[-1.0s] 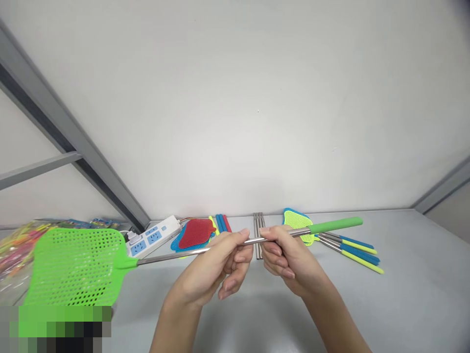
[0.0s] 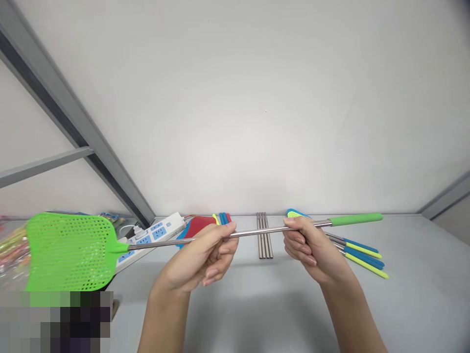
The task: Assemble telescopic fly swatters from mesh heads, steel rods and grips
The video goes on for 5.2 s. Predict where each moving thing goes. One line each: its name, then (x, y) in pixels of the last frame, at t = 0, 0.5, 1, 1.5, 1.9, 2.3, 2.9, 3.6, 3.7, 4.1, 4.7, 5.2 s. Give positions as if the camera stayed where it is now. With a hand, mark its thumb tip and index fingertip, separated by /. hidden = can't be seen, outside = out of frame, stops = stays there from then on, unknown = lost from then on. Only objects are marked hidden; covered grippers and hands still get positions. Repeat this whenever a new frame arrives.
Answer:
green telescopic fly swatter: (204, 238) (202, 238) (202, 237) (208, 230) (204, 229) (203, 225) (208, 218) (197, 246) (196, 246) (198, 246) (200, 242) (201, 248)
left hand: (234, 225)/(221, 255) (223, 223)/(209, 254) (220, 224)/(205, 254) (224, 216)/(210, 248) (227, 217)/(213, 249) (222, 216)/(210, 245) (235, 212)/(226, 239) (267, 225)/(267, 261) (268, 227)/(269, 262) (267, 232)/(271, 261) (261, 222)/(271, 259) (261, 224)/(262, 264)
right hand: (285, 219)/(304, 242) (288, 218)/(308, 239) (292, 218)/(312, 240) (295, 215)/(308, 245) (299, 217)/(312, 244) (301, 212)/(311, 240) (298, 216)/(299, 240) (275, 226)/(286, 255) (275, 223)/(289, 250) (273, 233)/(291, 253) (273, 229)/(286, 255) (282, 230)/(303, 248)

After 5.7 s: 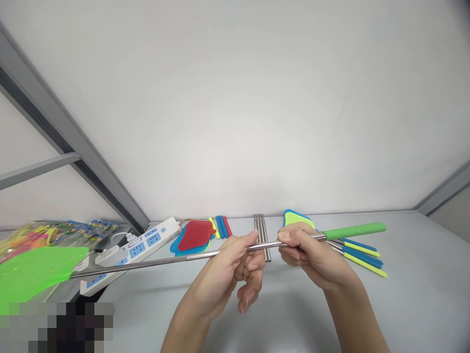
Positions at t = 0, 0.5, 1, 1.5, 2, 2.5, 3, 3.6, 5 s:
green telescopic fly swatter: (194, 257) (191, 259) (194, 254) (196, 251) (197, 239) (205, 238) (185, 239) (187, 242) (195, 240)
left hand: (256, 233)/(250, 273) (254, 236)/(251, 280) (245, 237)/(233, 275) (227, 235)/(212, 275) (229, 222)/(225, 258) (255, 224)/(262, 260) (249, 224)/(245, 254) (246, 228)/(240, 261) (217, 226)/(200, 257)
right hand: (280, 236)/(304, 256) (270, 230)/(277, 269) (286, 229)/(314, 258) (299, 226)/(327, 256) (293, 219)/(309, 250) (264, 225)/(273, 259) (265, 224)/(278, 250) (275, 228)/(293, 253) (298, 221)/(319, 248)

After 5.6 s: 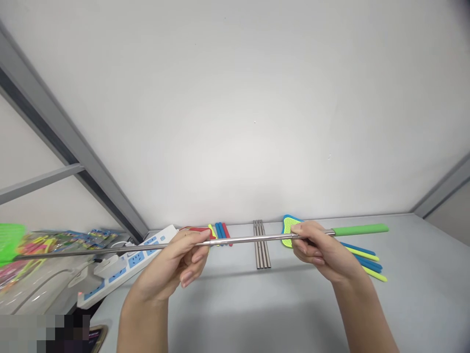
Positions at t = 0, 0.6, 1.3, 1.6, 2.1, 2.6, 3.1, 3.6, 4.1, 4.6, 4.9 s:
green telescopic fly swatter: (192, 245) (191, 248) (184, 251) (190, 251) (192, 253) (192, 251) (189, 250) (185, 251) (185, 250) (191, 251) (215, 251)
left hand: (209, 231)/(194, 261) (246, 228)/(243, 264) (254, 232)/(247, 265) (257, 238)/(246, 273) (249, 240)/(236, 275) (236, 240)/(221, 272) (223, 237)/(207, 268) (211, 237)/(195, 269) (222, 236)/(210, 268) (243, 237)/(236, 271) (256, 240)/(254, 274)
right hand: (292, 226)/(310, 251) (272, 229)/(289, 262) (265, 231)/(283, 260) (271, 239)/(290, 270) (291, 240)/(308, 269) (302, 235)/(316, 261) (314, 229)/(329, 254) (314, 229)/(329, 252) (316, 225)/(323, 248) (280, 231)/(280, 259) (267, 242)/(269, 264)

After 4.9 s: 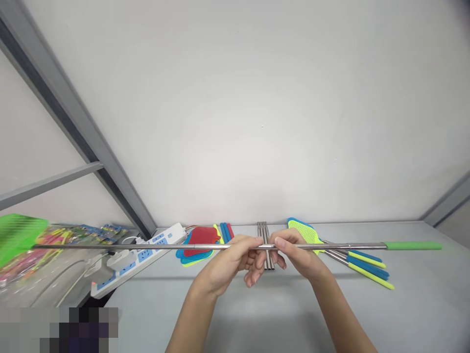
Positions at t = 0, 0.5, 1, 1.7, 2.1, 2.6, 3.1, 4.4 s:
green telescopic fly swatter: (223, 247) (220, 246) (223, 238) (289, 222) (295, 228) (320, 234) (331, 239) (340, 255)
left hand: (262, 238)/(260, 270) (263, 235)/(259, 261) (231, 224)/(246, 224) (211, 216)/(224, 222) (227, 216)/(244, 227) (248, 220)/(269, 232) (258, 230)/(283, 238) (264, 251)/(281, 242)
right hand: (273, 242)/(274, 263) (270, 238)/(275, 260) (287, 231)/(289, 251) (320, 213)/(312, 219) (290, 220)/(283, 229) (276, 224)/(270, 228) (284, 232)/(285, 263) (273, 245)/(261, 298)

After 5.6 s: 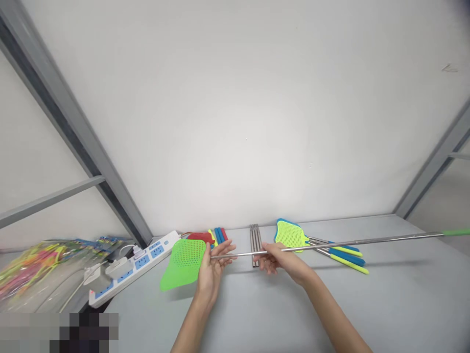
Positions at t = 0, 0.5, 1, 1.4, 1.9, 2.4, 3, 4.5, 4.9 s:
green telescopic fly swatter: (320, 246) (305, 272) (301, 275) (295, 270) (299, 273) (302, 278) (299, 277) (299, 280) (305, 281)
left hand: (214, 244)/(232, 241) (222, 262)/(238, 265) (220, 265)/(236, 269) (222, 265)/(236, 269) (223, 263)/(237, 269) (225, 267)/(238, 267) (230, 275)/(243, 277) (237, 276)/(248, 282) (237, 277)/(248, 281)
right hand: (265, 242)/(254, 261) (269, 262)/(261, 281) (267, 266)/(260, 280) (266, 264)/(262, 276) (265, 266)/(262, 278) (266, 270)/(264, 293) (268, 271)/(263, 295) (268, 274)/(258, 299) (267, 276)/(256, 300)

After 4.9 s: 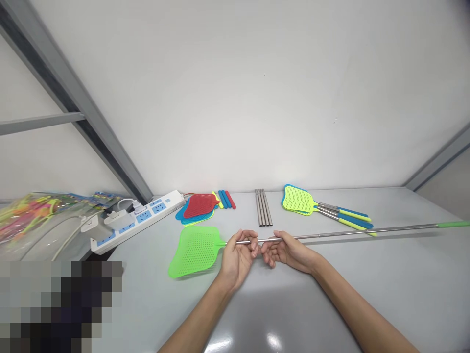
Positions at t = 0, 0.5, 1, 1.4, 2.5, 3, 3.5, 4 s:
left hand: (244, 231)/(256, 235) (246, 232)/(260, 238) (248, 233)/(262, 240) (247, 232)/(261, 238) (247, 231)/(262, 236) stops
right hand: (275, 232)/(264, 252) (273, 234)/(259, 257) (272, 236)/(262, 262) (272, 236)/(260, 261) (271, 234)/(260, 259) (272, 232)/(261, 251) stops

